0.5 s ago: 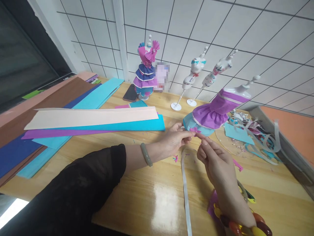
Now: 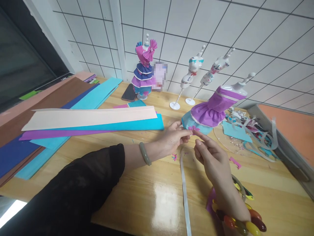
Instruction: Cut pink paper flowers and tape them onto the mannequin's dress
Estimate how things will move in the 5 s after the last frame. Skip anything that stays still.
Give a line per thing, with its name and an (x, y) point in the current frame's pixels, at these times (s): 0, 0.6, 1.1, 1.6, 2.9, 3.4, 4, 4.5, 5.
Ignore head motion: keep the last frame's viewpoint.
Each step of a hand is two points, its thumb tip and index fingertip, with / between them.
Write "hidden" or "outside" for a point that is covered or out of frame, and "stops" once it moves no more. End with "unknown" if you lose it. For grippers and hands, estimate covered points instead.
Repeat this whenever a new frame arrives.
right hand: (197, 141)/(194, 130) (203, 138)/(197, 130) (212, 139)/(203, 132) (254, 145)/(253, 143) (244, 157)/(244, 160) unknown

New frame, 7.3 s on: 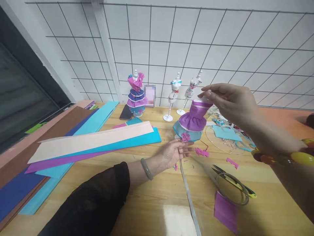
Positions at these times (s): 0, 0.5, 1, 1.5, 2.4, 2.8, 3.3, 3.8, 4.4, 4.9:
pink paper flower: (185, 137) (179, 131) (176, 130) (178, 128) (179, 128) stops
pink paper flower: hidden hidden hidden hidden hidden hidden (173, 147) (173, 147) (176, 147) (183, 162)
left hand: (187, 145)/(189, 141) (189, 142)/(187, 139) (189, 141)/(186, 141) (189, 144)/(187, 142) (171, 133)/(175, 144) (169, 131)/(171, 144) (164, 123)/(166, 135) (165, 124)/(169, 132) (173, 131)/(175, 138) (174, 132)/(176, 140)
right hand: (205, 95)/(201, 92) (207, 90)/(203, 90) (204, 91)/(202, 90) (206, 91)/(203, 91) (203, 96)/(201, 88) (205, 95)/(203, 87) (204, 98)/(203, 86) (235, 124)/(238, 110) (223, 158)/(223, 157) unknown

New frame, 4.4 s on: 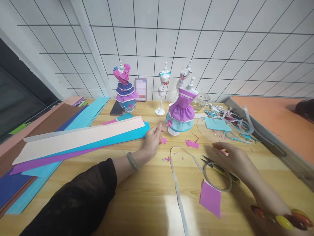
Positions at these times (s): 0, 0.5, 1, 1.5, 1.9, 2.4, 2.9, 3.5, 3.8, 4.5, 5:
tape roll with trailing white strip: (217, 177) (217, 177) (217, 177) (217, 177) (217, 177) (213, 172) (210, 164) (207, 161) (204, 160) (200, 159) (201, 160)
pink paper flower: (164, 140) (169, 171) stops
purple paper square: (210, 198) (210, 198) (210, 198) (210, 198) (210, 198) (210, 198) (210, 189) (207, 183) stops
left hand: (161, 124)/(164, 132) (163, 125)/(165, 134) (165, 129)/(168, 137) (168, 131)/(170, 140) (176, 137)/(175, 147) (178, 139)/(177, 148) (183, 143)/(186, 145) (190, 157)/(190, 159) (191, 156)/(192, 160) (191, 152)/(189, 158) (188, 154)/(191, 160)

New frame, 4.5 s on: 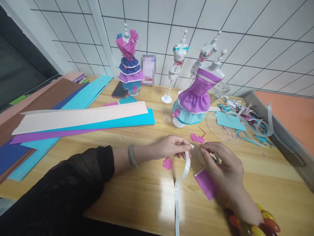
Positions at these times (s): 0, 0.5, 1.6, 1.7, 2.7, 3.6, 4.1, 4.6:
yellow and black snips: hidden hidden hidden hidden hidden (223, 171) (226, 153) (210, 153)
left hand: (196, 148)/(193, 154) (193, 149)/(193, 155) (192, 155)/(194, 135) (193, 155)/(194, 136) (192, 153)/(193, 136) (191, 152)/(189, 130) (191, 153)/(190, 130) (194, 160)/(196, 136)
right hand: (203, 151)/(200, 150) (195, 154)/(192, 152) (194, 152)/(193, 156) (195, 152)/(192, 156) (197, 150)/(192, 150) (217, 170)/(220, 174) (224, 149)/(225, 160) (197, 155)/(195, 151)

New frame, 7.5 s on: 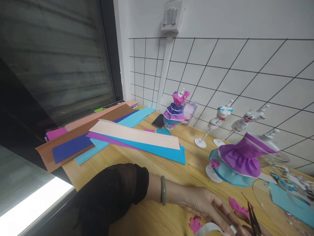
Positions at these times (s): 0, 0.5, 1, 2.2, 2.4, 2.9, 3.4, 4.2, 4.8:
tape roll with trailing white strip: hidden (243, 233) outside outside outside outside outside outside outside
yellow and black snips: hidden hidden (255, 231) (254, 226) (254, 226) (263, 229) outside (274, 220) (274, 220)
left hand: outside/(234, 229) outside/(231, 221) (233, 235)/(231, 215) outside/(241, 230) outside/(241, 230) outside/(240, 215) outside/(239, 213) outside/(240, 201) outside/(244, 215)

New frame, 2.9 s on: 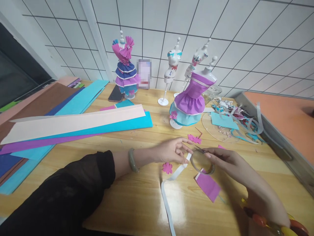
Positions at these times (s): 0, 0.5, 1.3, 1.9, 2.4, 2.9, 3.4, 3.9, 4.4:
yellow and black snips: (205, 153) (215, 147) (212, 143) (212, 143) (212, 143) hidden hidden hidden hidden
left hand: (191, 165)/(194, 146) (190, 165)/(193, 144) (192, 164)/(193, 136) (193, 162)/(196, 144) (193, 162)/(198, 144) (188, 138)/(185, 129) (185, 133)/(184, 130) (187, 129)/(185, 126) (188, 131)/(192, 130)
right hand: (205, 154)/(198, 154) (214, 148)/(215, 148) (202, 164)/(205, 169) (201, 150)/(199, 147) (197, 148)/(195, 149) (199, 148)/(196, 149) (202, 141)/(198, 139) (196, 131)/(193, 129) (198, 132)/(195, 129)

